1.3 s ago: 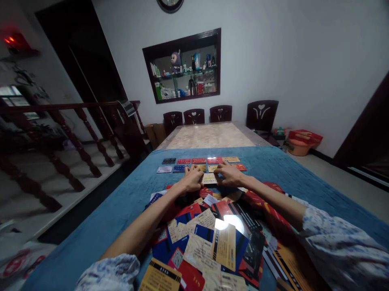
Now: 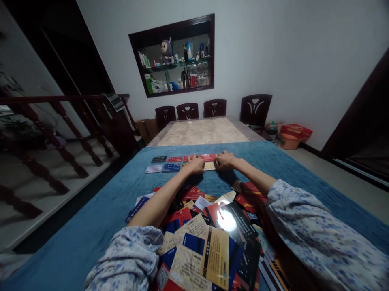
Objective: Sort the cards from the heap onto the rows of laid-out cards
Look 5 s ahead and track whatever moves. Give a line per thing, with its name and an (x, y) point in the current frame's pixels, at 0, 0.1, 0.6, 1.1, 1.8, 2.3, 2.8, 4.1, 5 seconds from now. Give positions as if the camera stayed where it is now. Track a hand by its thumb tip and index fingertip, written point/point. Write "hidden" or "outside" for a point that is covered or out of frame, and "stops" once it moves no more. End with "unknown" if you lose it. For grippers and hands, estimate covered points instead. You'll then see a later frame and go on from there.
left hand: (202, 170)/(204, 170) (202, 170)/(204, 170) (201, 171)/(204, 171) (202, 170)/(205, 167) (182, 166)/(187, 169) (161, 178)/(164, 181) (143, 201)/(144, 199) (138, 208)/(141, 203) (140, 211)/(144, 199)
right hand: (216, 166)/(217, 166) (216, 166)/(217, 167) (217, 168)/(217, 167) (218, 169)/(217, 168) (219, 156)/(215, 158) (202, 165)/(198, 168) (173, 185)/(171, 187) (148, 206)/(156, 200) (153, 206)/(153, 194)

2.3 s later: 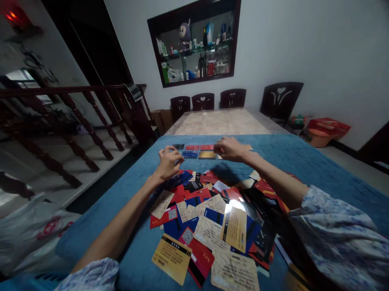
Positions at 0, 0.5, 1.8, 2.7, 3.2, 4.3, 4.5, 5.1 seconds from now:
dark blue card with white lettering: (169, 181) (169, 183) (163, 182) (164, 181) (164, 178) (170, 175) (172, 172) (180, 162)
left hand: (182, 161)/(184, 163) (166, 179)/(166, 178) (161, 184)/(163, 181) (163, 187)/(166, 178) (162, 184)/(165, 176) (164, 182)/(170, 172) (166, 179)/(172, 169) (174, 170)/(180, 161)
right hand: (221, 152)/(216, 154) (192, 167)/(190, 170) (170, 183)/(176, 180) (174, 184)/(173, 175) (175, 184)/(174, 176) (179, 181)/(180, 172) (180, 178)/(182, 170) (188, 169)/(189, 162)

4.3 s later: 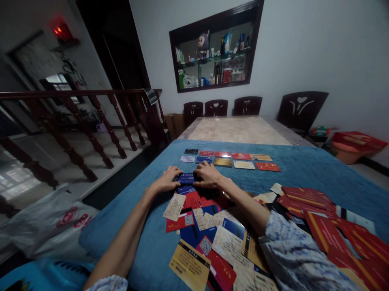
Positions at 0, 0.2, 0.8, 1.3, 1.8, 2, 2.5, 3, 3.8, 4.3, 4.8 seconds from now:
dark blue card with white lettering: (187, 179) (189, 176) (197, 167) (202, 162) stops
left hand: (179, 185)/(184, 175) (181, 182)/(186, 173) (189, 173)/(195, 165) (194, 168)/(199, 160) (197, 165)/(201, 158) (197, 164)/(201, 158) (197, 164)/(202, 159) (196, 164)/(201, 160) (196, 164)/(202, 159) (193, 163)/(201, 157) (187, 172)/(190, 170)
right hand: (194, 185)/(195, 177) (196, 183)/(197, 174) (204, 174)/(204, 167) (208, 169)/(209, 162) (209, 165)/(210, 159) (210, 165)/(211, 159) (211, 164)/(211, 160) (211, 165)/(210, 161) (212, 165)/(210, 160) (206, 160)/(205, 158) (200, 169)/(197, 169)

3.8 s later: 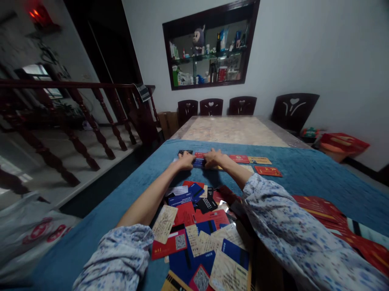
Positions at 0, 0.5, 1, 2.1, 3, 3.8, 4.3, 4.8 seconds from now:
pale lavender card: (180, 190) (180, 190) (180, 190) (177, 191) (179, 184) (179, 184) (175, 181) (174, 180)
left hand: (190, 168)/(197, 162) (187, 167)/(195, 160) (179, 178)/(184, 175) (176, 191)/(177, 189) (176, 185)/(181, 178) (173, 188)/(177, 185) (170, 178)/(172, 179) (167, 180)/(172, 174)
right hand: (207, 169)/(206, 163) (201, 164)/(200, 161) (194, 175)/(191, 174) (182, 191)/(181, 188) (183, 181)/(184, 180) (183, 181)/(184, 181) (183, 182)/(180, 179) (184, 179)/(178, 173)

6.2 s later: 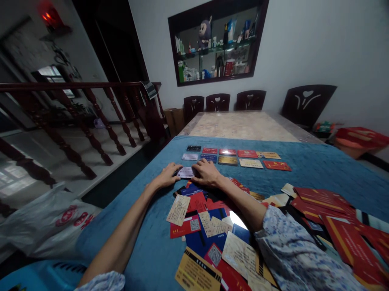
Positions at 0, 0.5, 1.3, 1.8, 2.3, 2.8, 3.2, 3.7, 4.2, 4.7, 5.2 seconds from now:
pale lavender card: (187, 172) (186, 170) (189, 158) stops
left hand: (179, 179)/(183, 169) (179, 175)/(184, 167) (183, 163)/(186, 159) (184, 161)/(186, 158) (182, 160)/(186, 159) (182, 160)/(186, 157) (181, 161)/(186, 156) (183, 171)/(184, 170) (188, 189)/(190, 182) (189, 183)/(192, 182) (190, 185)/(193, 185)
right hand: (191, 180)/(193, 171) (192, 176)/(194, 168) (195, 164)/(196, 159) (195, 161)/(197, 158) (195, 161)/(197, 157) (195, 161)/(196, 157) (196, 160)/(195, 156) (201, 168)/(200, 169) (200, 189)/(198, 182) (199, 182)/(196, 180) (200, 190)/(197, 183)

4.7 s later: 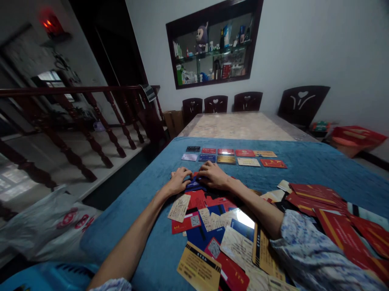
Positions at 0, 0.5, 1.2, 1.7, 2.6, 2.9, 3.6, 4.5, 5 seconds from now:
dark blue card with white lettering: (193, 184) (193, 183) (192, 175) (193, 174) (194, 174) (194, 174) (197, 170) (206, 157) (207, 156)
left hand: (189, 182)/(193, 181) (190, 184)/(193, 184) (185, 179)/(189, 180) (185, 178)/(190, 170) (189, 182)/(193, 168) (189, 182)/(192, 167) (190, 177)/(195, 166) (198, 164)/(203, 155) (201, 162)/(205, 154)
right hand: (199, 181)/(196, 179) (200, 188)/(197, 182) (199, 175)/(201, 179) (203, 176)/(195, 169) (203, 180)/(197, 166) (204, 180)/(198, 167) (204, 177)/(203, 166) (212, 163)/(212, 157) (215, 161)/(214, 157)

